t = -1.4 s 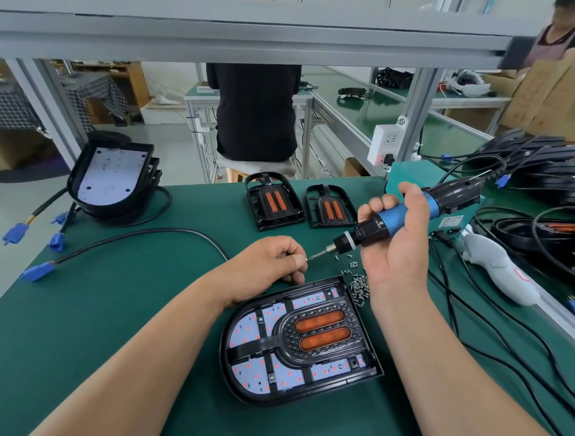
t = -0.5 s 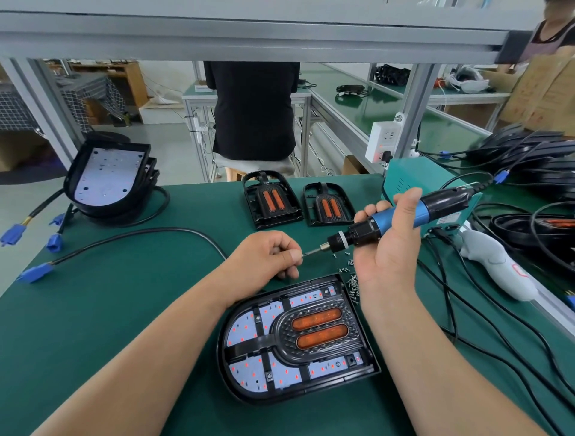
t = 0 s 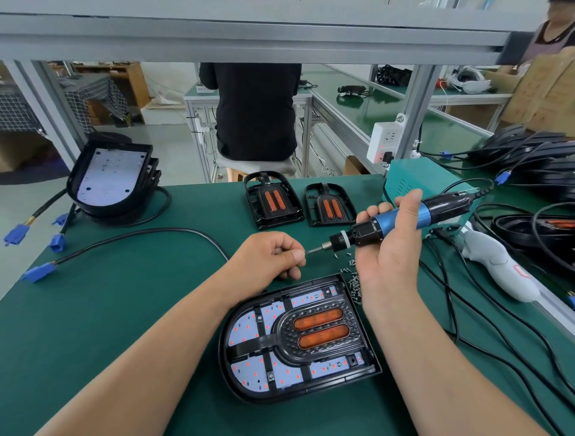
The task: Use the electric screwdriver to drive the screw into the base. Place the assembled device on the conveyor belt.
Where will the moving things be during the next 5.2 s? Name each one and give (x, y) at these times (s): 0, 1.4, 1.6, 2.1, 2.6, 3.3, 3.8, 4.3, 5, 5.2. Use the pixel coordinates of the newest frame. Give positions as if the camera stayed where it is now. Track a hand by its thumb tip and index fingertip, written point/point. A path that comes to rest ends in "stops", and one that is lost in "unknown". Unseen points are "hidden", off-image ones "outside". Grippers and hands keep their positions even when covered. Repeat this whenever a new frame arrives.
blue and black electric screwdriver: (395, 221) (436, 233) (430, 230) (422, 235) (409, 236) (413, 232) (498, 216) (438, 236) (418, 253) (417, 250)
assembled black lamp with orange strips and cable: (299, 338) (285, 317) (279, 310) (279, 307) (280, 309) (279, 308) (277, 308) (277, 308) (280, 312) (280, 312)
small silver screw: (305, 253) (339, 298) (333, 315) (331, 322) (327, 329) (326, 328) hidden hidden hidden hidden
left hand: (299, 256)/(300, 260) (282, 279)/(293, 272) (273, 272)/(283, 264) (274, 271)/(287, 266) (277, 273)/(290, 266) (274, 270)/(287, 264) (274, 271)/(283, 264) (275, 269)/(284, 264) (211, 251)/(228, 236) (224, 245)/(229, 241)
right hand: (410, 190)/(391, 199) (448, 195)/(426, 202) (436, 196)/(415, 198) (413, 202)/(398, 200) (387, 215)/(381, 207) (397, 207)/(378, 194) (540, 174)/(484, 193) (417, 238)/(430, 241) (400, 263)/(423, 244) (397, 236)/(413, 220)

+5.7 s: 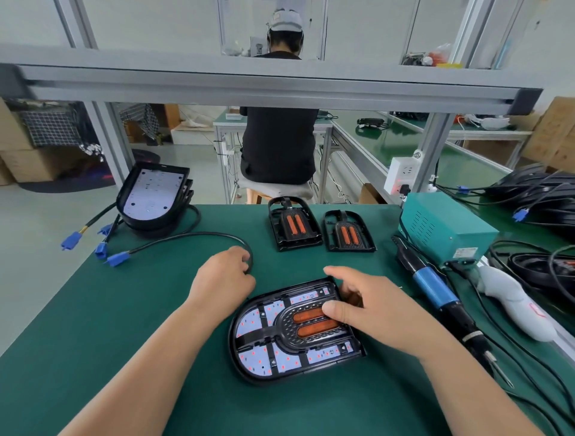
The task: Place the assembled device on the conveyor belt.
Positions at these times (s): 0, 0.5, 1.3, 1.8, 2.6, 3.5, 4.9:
assembled black lamp with orange strips and cable: (296, 330) (278, 327) (258, 346) (282, 250) (389, 232) outside hidden
left hand: (242, 279)/(245, 268) (269, 268)/(267, 270) (270, 290)/(282, 291) (259, 226)/(272, 224) (268, 249)/(290, 260) (273, 251)/(293, 263) unknown
right hand: (326, 306)/(322, 261) (306, 294)/(306, 257) (340, 259)/(348, 218) (340, 242)/(308, 231) (408, 241)/(395, 233) outside unknown

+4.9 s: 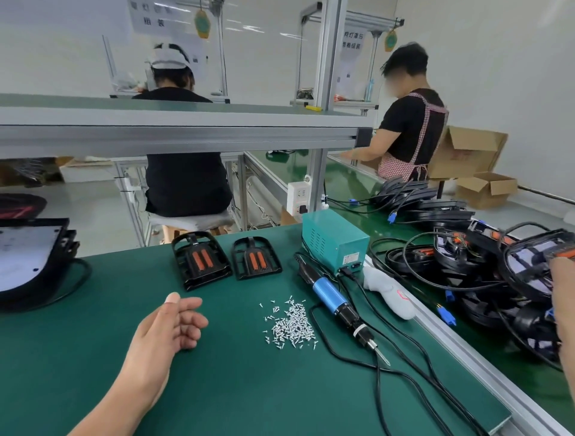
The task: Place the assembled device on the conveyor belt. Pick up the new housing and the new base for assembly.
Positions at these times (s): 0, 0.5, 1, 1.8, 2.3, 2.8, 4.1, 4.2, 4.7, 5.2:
black base with white LED board and cable: (22, 256) (22, 256) (22, 256) (22, 256) outside outside (124, 312) (134, 311) (119, 336) (111, 360)

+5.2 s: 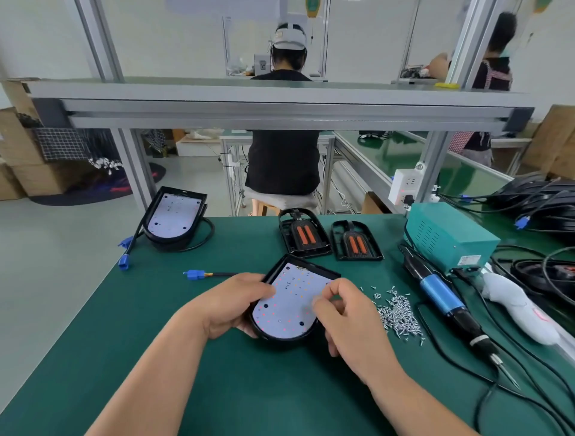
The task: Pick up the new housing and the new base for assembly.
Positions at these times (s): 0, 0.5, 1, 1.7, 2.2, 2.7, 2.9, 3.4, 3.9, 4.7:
black base with white LED board and cable: (293, 300) (289, 341) (290, 335) (287, 338) (286, 336) (287, 337) (288, 337) (285, 336) (282, 341) (280, 354)
black housing cover with orange strips: (304, 232) (304, 232) (304, 232) (297, 233) (295, 233) (302, 234) (299, 235) (297, 234) (296, 278) (292, 344)
left hand: (274, 295)/(285, 298) (287, 305)/(269, 315) (287, 301)/(263, 306) (277, 306)/(288, 310) (272, 303)/(286, 304) (271, 300)/(281, 304) (271, 300)/(282, 303) (272, 301)/(282, 305) (256, 287)/(270, 296) (269, 310)/(279, 306)
right hand: (320, 301)/(322, 304) (332, 283)/(333, 298) (328, 294)/(327, 309) (307, 229)/(319, 233) (302, 238)/(312, 230) (311, 244)/(313, 225) (304, 247)/(310, 226) (305, 243)/(315, 244) (319, 294)/(300, 268) (315, 354)/(286, 330)

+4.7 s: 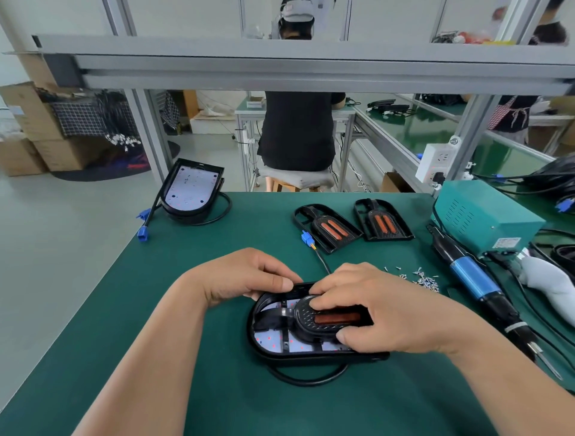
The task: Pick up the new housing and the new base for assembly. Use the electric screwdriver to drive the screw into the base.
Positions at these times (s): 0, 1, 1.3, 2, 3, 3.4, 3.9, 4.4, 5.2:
blue and black electric screwdriver: (477, 281) (475, 282) (475, 276) (479, 273) (485, 268) (490, 263) (490, 262) (488, 262) (492, 247)
black base with white LED board and cable: (314, 331) (345, 329) (353, 328) stops
black housing cover with orange strips: (314, 321) (358, 317) stops
handful of small silver screws: hidden hidden hidden hidden (431, 305) (418, 287) (386, 230) (353, 235) (280, 258)
left hand: (291, 286)/(300, 283) (319, 277)/(323, 271) (335, 283)/(338, 282) (447, 310)/(441, 268) (426, 292)/(427, 298) (424, 290)/(429, 285) (390, 226)/(395, 225) (373, 226)/(371, 226) (292, 243)/(289, 251)
right hand: (340, 332)/(309, 307) (459, 251)/(459, 242) (460, 277)/(474, 262) (474, 278)/(491, 283) (478, 272)/(493, 279) (484, 267)/(488, 272) (484, 262)/(484, 264) (485, 261)/(476, 253) (481, 235)/(467, 235)

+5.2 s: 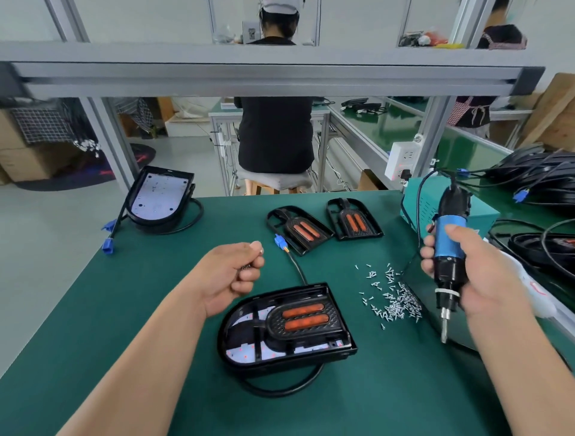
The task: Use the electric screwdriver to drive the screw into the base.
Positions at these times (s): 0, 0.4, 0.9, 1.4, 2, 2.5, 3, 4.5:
blue and black electric screwdriver: (450, 241) (441, 227) (387, 231) (387, 233) (386, 231) (382, 228) (389, 236) (405, 223)
black base with white LED board and cable: (286, 334) (286, 334) (286, 334) (286, 334) (286, 334) (286, 334) (286, 334) (321, 324)
black housing cover with orange strips: (291, 323) (291, 323) (291, 323) (291, 323) (291, 323) (291, 323) (291, 323) (323, 315)
handful of small silver screws: (250, 263) (265, 279) (277, 292) (277, 292) hidden hidden hidden hidden
small silver screw: hidden hidden (306, 273) (306, 273) (309, 276) (307, 277) (307, 277) (348, 301)
left hand: (261, 248)/(259, 256) (277, 261)/(274, 272) (301, 277)/(302, 281) (303, 282)/(307, 278) (306, 285)/(309, 277) (307, 288)/(306, 277) (303, 279)/(307, 278) (311, 307)/(298, 312)
right hand: (440, 230)/(427, 231) (432, 192)/(430, 198) (385, 202)/(386, 207) (383, 206)/(384, 209) (382, 203)/(384, 209) (383, 198)/(380, 207) (395, 205)/(385, 217) (391, 198)/(382, 197)

